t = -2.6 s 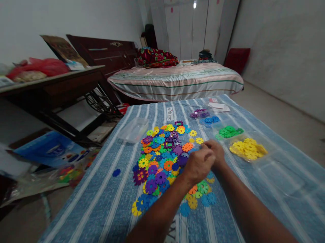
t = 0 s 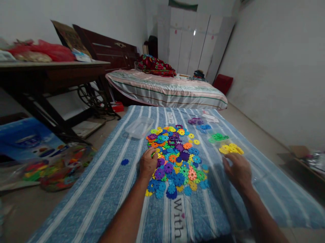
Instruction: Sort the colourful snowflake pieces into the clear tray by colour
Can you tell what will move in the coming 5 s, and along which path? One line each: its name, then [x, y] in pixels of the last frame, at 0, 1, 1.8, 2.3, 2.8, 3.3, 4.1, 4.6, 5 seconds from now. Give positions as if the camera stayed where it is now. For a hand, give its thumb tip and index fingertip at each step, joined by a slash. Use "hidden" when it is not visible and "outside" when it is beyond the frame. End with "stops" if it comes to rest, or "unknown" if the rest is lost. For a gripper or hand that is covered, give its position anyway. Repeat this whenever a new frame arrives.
orange snowflake piece: [192, 175] [192, 175] [192, 175] [192, 175] [192, 175] [191, 171] [192, 174] [237, 164] [242, 172]
clear plastic tray: [251, 170] [245, 175] [239, 174] stops
right hand: [224, 158]/[222, 157] [233, 171]/[233, 168] [225, 175]/[224, 172] [196, 181]/[193, 181] [195, 181]/[192, 176] [191, 177]/[190, 171] [197, 175]/[193, 178] [239, 165]/[238, 167] [193, 174]/[192, 169]

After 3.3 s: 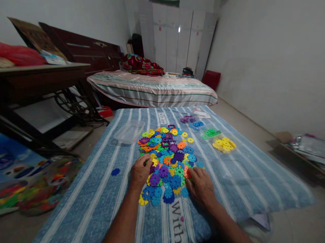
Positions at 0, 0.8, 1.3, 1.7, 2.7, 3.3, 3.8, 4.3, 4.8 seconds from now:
orange snowflake piece: [187, 172] [189, 174] [231, 159] [237, 167] stops
orange snowflake piece: hidden hidden hidden hidden [187, 173] [223, 159] [227, 163] [231, 167] [231, 167]
right hand: [188, 178]/[186, 172] [193, 176]/[190, 179] [233, 160]/[232, 162] [190, 174]/[188, 170] [188, 171]/[188, 171] [227, 156]/[225, 157] [213, 159]/[211, 160] [199, 173]/[196, 173] [198, 174]/[195, 173]

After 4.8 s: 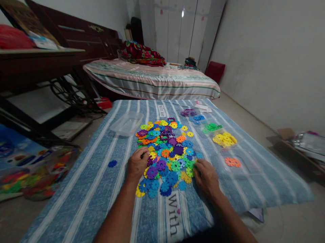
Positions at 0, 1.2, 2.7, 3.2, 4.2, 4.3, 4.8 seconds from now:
orange snowflake piece: [180, 139] [180, 139] [180, 139] [181, 145] [220, 150] [228, 153] [231, 163]
right hand: [196, 168]/[192, 167] [181, 148]/[179, 146] [187, 154]/[185, 155] [182, 148]/[182, 149] [220, 155]/[218, 153] [226, 156]/[226, 154] [187, 166]/[184, 164]

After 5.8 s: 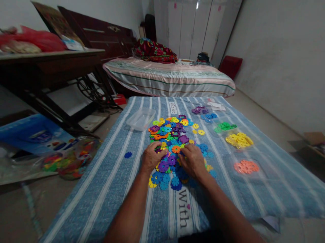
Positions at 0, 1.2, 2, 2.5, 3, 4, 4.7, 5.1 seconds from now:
left hand: [165, 149]/[163, 146] [162, 149]/[161, 150] [160, 148]/[160, 149] [157, 146]/[157, 148] [150, 145]/[149, 148] stops
right hand: [179, 154]/[179, 155] [239, 149]/[237, 151] [179, 171]/[174, 170] [181, 170]/[177, 168] [182, 170]/[178, 167] [167, 162]/[168, 159] [171, 162]/[169, 162] [176, 157]/[174, 162]

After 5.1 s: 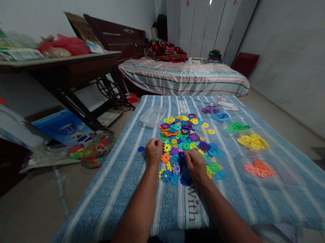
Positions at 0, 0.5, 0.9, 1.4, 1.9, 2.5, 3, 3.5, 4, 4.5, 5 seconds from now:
purple snowflake piece: [182, 155] [188, 152] [193, 151] [196, 149] [205, 150] [207, 155] [206, 155] [205, 156] [203, 157] stops
right hand: [185, 153]/[183, 158] [193, 148]/[189, 153] [196, 147]/[194, 147] [197, 148]/[196, 147] [207, 150]/[205, 148] [209, 154]/[207, 153] [208, 154]/[206, 154] [207, 155]/[205, 154] stops

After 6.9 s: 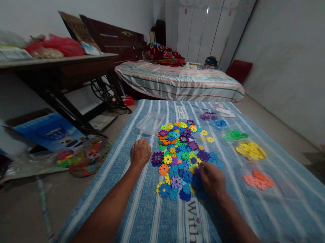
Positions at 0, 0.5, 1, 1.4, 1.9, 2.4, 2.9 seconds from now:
purple snowflake piece: [200, 166] [199, 156] [198, 156] [198, 157] [196, 155] [192, 144] [207, 105]
right hand: [201, 166]/[199, 167] [198, 158]/[198, 156] [198, 159]/[195, 159] [198, 160]/[195, 160] [197, 158]/[194, 158] [195, 146]/[193, 147] [205, 106]/[207, 107]

